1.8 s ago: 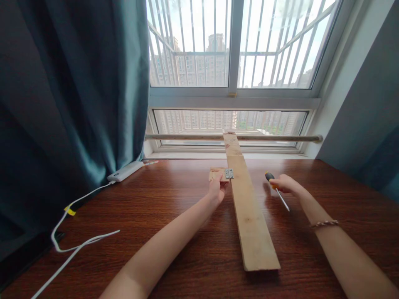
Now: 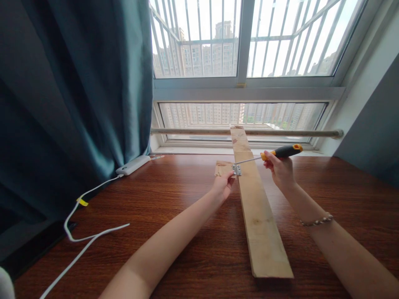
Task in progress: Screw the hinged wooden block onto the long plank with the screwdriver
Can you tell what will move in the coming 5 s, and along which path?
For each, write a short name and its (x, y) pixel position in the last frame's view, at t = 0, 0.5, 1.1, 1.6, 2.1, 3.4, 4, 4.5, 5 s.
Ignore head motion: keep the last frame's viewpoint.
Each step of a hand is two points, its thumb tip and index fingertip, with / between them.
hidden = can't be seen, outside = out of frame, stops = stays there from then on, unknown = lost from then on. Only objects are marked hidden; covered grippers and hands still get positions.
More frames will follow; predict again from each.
right hand: (264, 152)/(267, 155) (262, 152)/(264, 156) (262, 152)/(265, 155) (263, 155)/(264, 152) (258, 153)/(262, 155) (261, 158)/(264, 154) (269, 148)/(273, 150) (266, 151)/(268, 150) (263, 153)/(266, 152)

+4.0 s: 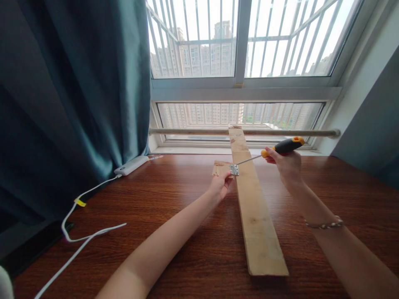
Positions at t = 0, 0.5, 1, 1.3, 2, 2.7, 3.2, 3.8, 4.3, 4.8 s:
black and yellow screwdriver: (272, 151) (268, 151) (266, 153) (261, 153) hidden (281, 160) (270, 181) stops
right hand: (265, 147)/(270, 150) (262, 151)/(265, 150) (260, 153)/(263, 152) (258, 154)/(261, 153) (256, 158)/(259, 150) (274, 151)/(276, 157) (264, 177)/(266, 172) (265, 178)/(266, 172) (264, 179)/(267, 173) (262, 177)/(268, 175)

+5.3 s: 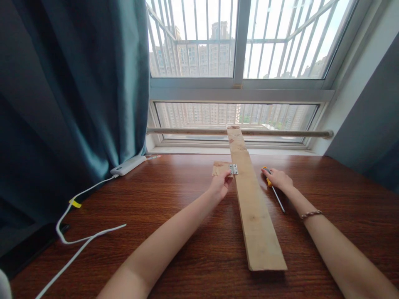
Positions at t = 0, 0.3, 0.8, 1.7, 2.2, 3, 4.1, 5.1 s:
right hand: (263, 169)/(270, 173) (253, 164)/(253, 165) (231, 172)/(233, 172) (238, 165)/(238, 166) (234, 165)/(236, 166) (231, 166)/(232, 165) (233, 166)/(232, 164) (246, 154)/(248, 157)

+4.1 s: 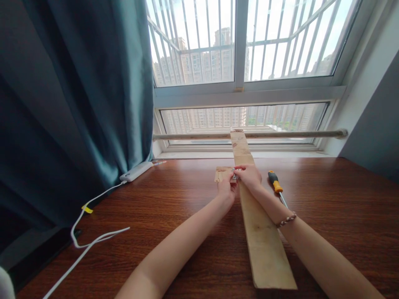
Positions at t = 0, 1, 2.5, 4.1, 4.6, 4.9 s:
black and yellow screwdriver: (277, 187) (277, 187) (277, 187) (277, 187) (280, 190) (279, 178)
small wooden block: (223, 174) (226, 177) hidden (170, 193) stops
small metal screws: hidden (251, 161) (224, 213) hidden (181, 193) (181, 193)
right hand: (236, 171)/(235, 169) (249, 159)/(251, 161) (220, 210)/(220, 204) (196, 172)/(193, 175) (272, 184)/(277, 180) (272, 174)/(275, 174)

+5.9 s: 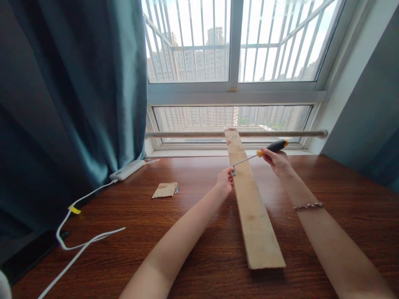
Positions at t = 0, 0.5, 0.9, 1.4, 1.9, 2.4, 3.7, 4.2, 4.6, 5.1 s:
black and yellow screwdriver: (263, 152) (263, 151) (263, 148) (262, 149) (267, 151) (263, 153) (262, 148) (262, 148) (262, 147) (271, 172)
right hand: (261, 149)/(264, 150) (260, 148)/(263, 149) (260, 151)/(262, 147) (256, 147)/(262, 147) (263, 144)/(268, 149) (257, 147)/(261, 150) (254, 145)/(263, 146) (253, 151)/(259, 144) (256, 143)/(264, 143) (267, 167)/(269, 165)

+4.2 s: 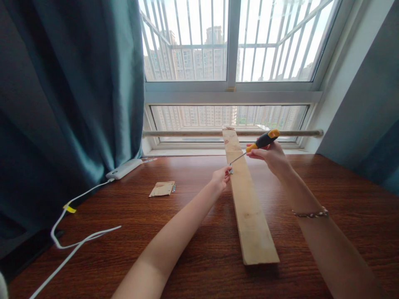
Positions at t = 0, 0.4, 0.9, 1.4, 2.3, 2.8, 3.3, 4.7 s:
black and yellow screwdriver: (256, 146) (257, 145) (267, 171) (264, 178) (260, 175) stops
right hand: (249, 150)/(255, 143) (252, 142)/(260, 142) (263, 166)/(266, 164) (261, 174)/(264, 172) (233, 170)/(234, 170) (234, 163)/(236, 165) (232, 165)/(232, 164) (230, 164)/(230, 164)

